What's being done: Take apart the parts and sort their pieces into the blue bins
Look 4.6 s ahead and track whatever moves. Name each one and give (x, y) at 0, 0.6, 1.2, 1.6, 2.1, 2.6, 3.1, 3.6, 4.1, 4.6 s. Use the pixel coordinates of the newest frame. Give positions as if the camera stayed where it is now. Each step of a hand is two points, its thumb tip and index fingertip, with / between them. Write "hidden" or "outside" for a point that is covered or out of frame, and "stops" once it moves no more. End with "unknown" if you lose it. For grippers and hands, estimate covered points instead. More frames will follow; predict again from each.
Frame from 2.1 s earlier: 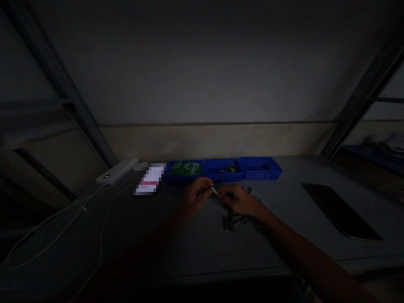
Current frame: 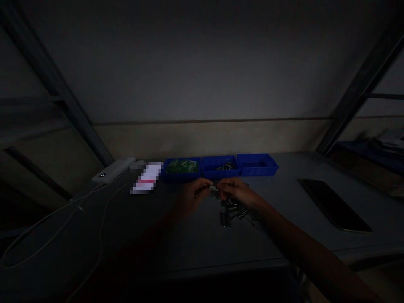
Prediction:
left hand: (210, 190)/(212, 185) (211, 186)/(210, 197) (212, 189)/(209, 197) (213, 193)/(210, 191) (213, 189)/(210, 201) (214, 191)/(211, 195) (213, 188)/(211, 196) (212, 187)/(211, 199) (211, 190)/(213, 190) (209, 185)/(206, 196)
right hand: (216, 187)/(220, 195) (219, 188)/(220, 193) (217, 191)/(220, 194) (214, 188)/(217, 195) (215, 194)/(218, 196) (215, 190)/(218, 195) (216, 190)/(219, 196) (214, 192)/(220, 196) (213, 190)/(219, 194) (214, 195)/(220, 197)

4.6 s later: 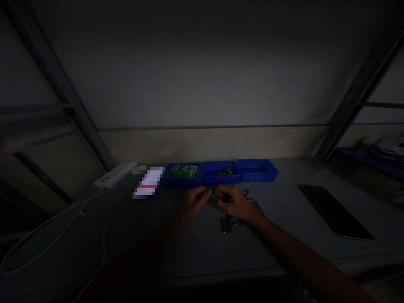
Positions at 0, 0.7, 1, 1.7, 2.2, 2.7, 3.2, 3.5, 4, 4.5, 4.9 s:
shiny metal cylindrical part: (214, 196) (219, 192) (227, 172) (209, 173) stops
small metal pin assembly: hidden hidden hidden (207, 195) (214, 191) (214, 189) (213, 190) (213, 191) (213, 192) (248, 168) hidden
left hand: (210, 190)/(207, 201) (213, 199)/(215, 192) (213, 203)/(214, 200) (206, 197)/(207, 200) (208, 193)/(209, 193) (209, 192)/(210, 194) (209, 192)/(210, 195) (209, 193)/(210, 196) (209, 192)/(210, 196) (214, 201)/(215, 204) (208, 192)/(211, 194)
right hand: (215, 200)/(220, 202) (221, 192)/(223, 193) (230, 172)/(232, 167) (217, 196)/(215, 196) (217, 190)/(218, 194) (218, 188)/(220, 196) (219, 192)/(216, 193) (219, 193)/(215, 194) (216, 193)/(215, 193) (245, 170)/(247, 165) (216, 194)/(215, 196)

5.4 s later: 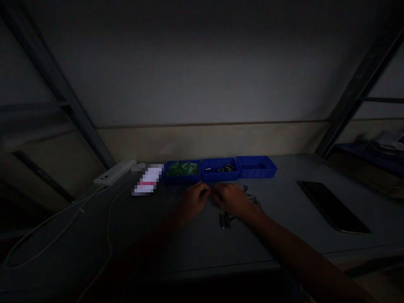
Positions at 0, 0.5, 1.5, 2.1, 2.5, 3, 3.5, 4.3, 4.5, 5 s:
small metal pin assembly: (211, 189) (209, 185) (210, 193) (209, 190) (209, 190) (211, 186) (213, 187) (263, 159) hidden hidden
left hand: (209, 191)/(211, 194) (207, 190)/(210, 186) (209, 202)/(217, 192) (210, 197)/(215, 186) (210, 195)/(215, 191) (209, 191)/(210, 192) (210, 190)/(211, 192) (212, 193)/(213, 194) (207, 190)/(208, 192) (211, 189)/(211, 190)
right hand: (214, 195)/(214, 196) (217, 193)/(210, 191) (215, 203)/(205, 205) (216, 202)/(206, 201) (217, 199)/(206, 197) (216, 188)/(209, 184) (218, 187)/(217, 195) (259, 158)/(260, 162) (231, 171)/(231, 176) (217, 186)/(221, 193)

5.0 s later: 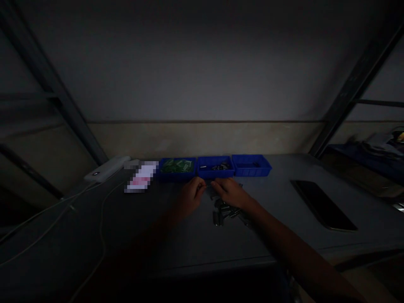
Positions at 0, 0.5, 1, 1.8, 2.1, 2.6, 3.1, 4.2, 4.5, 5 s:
small metal pin assembly: (208, 183) (209, 182) (210, 182) (253, 164) hidden hidden hidden hidden hidden hidden
small metal pin assembly: hidden hidden hidden hidden (209, 188) (208, 182) (209, 184) (209, 185) (225, 168) (250, 164)
left hand: (205, 187)/(205, 189) (204, 182)/(205, 191) (207, 186)/(207, 190) (212, 193)/(213, 193) (207, 192)/(209, 193) (205, 187)/(205, 188) (206, 187)/(207, 191) (206, 187)/(206, 187) (209, 192)/(212, 191) (209, 196)/(214, 191)
right hand: (212, 184)/(215, 192) (213, 184)/(215, 189) (213, 182)/(217, 190) (252, 161)/(253, 164) (241, 164)/(243, 165) (215, 181)/(218, 188) (213, 184)/(214, 188) (211, 184)/(216, 193) (225, 171)/(225, 176) (250, 161)/(251, 163)

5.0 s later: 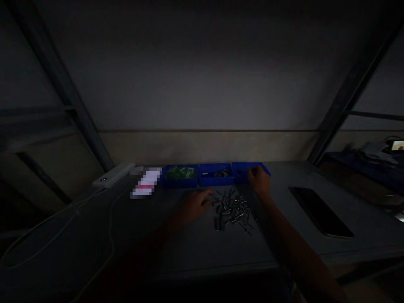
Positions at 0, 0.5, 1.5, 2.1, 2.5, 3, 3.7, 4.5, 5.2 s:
small metal pin assembly: hidden (211, 199) (212, 188) (211, 190) (214, 188) (222, 176) hidden hidden hidden
small metal pin assembly: hidden hidden hidden hidden hidden hidden (209, 189) (211, 191) (240, 170)
left hand: (210, 202)/(215, 197) (209, 201)/(211, 203) (208, 191)/(211, 193) (208, 192)/(209, 196) (211, 199)/(213, 192) (211, 200)/(215, 196) (206, 189)/(205, 197) (209, 193)/(208, 199) (216, 199)/(219, 198)
right hand: (249, 168)/(250, 170) (237, 172)/(238, 172) (215, 188)/(216, 193) (214, 189)/(216, 196) (216, 187)/(218, 194) (221, 180)/(222, 182) (214, 191)/(214, 191) (213, 191)/(215, 196) (238, 170)/(238, 173)

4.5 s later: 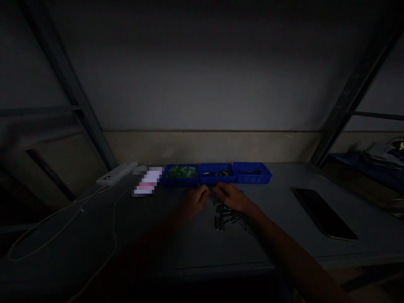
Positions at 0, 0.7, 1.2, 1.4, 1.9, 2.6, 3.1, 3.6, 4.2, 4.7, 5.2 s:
small metal pin assembly: (211, 190) (241, 170) hidden hidden hidden hidden hidden hidden hidden hidden hidden
small metal pin assembly: hidden hidden (212, 190) (213, 188) (215, 189) (214, 191) (214, 189) (214, 187) (251, 169) hidden hidden
left hand: (209, 193)/(208, 199) (217, 199)/(220, 198) (212, 192)/(213, 196) (210, 189)/(212, 193) (211, 190)/(211, 195) (212, 192)/(213, 196) (212, 190)/(210, 200) (212, 189)/(212, 191) (217, 195)/(221, 192) (212, 190)/(213, 191) (213, 187)/(214, 189)
right hand: (214, 190)/(216, 196) (239, 170)/(239, 173) (222, 179)/(223, 183) (216, 187)/(216, 192) (218, 188)/(216, 191) (217, 191)/(217, 195) (216, 190)/(217, 196) (217, 185)/(218, 194) (248, 168)/(248, 170) (227, 178)/(226, 182) (219, 183)/(220, 190)

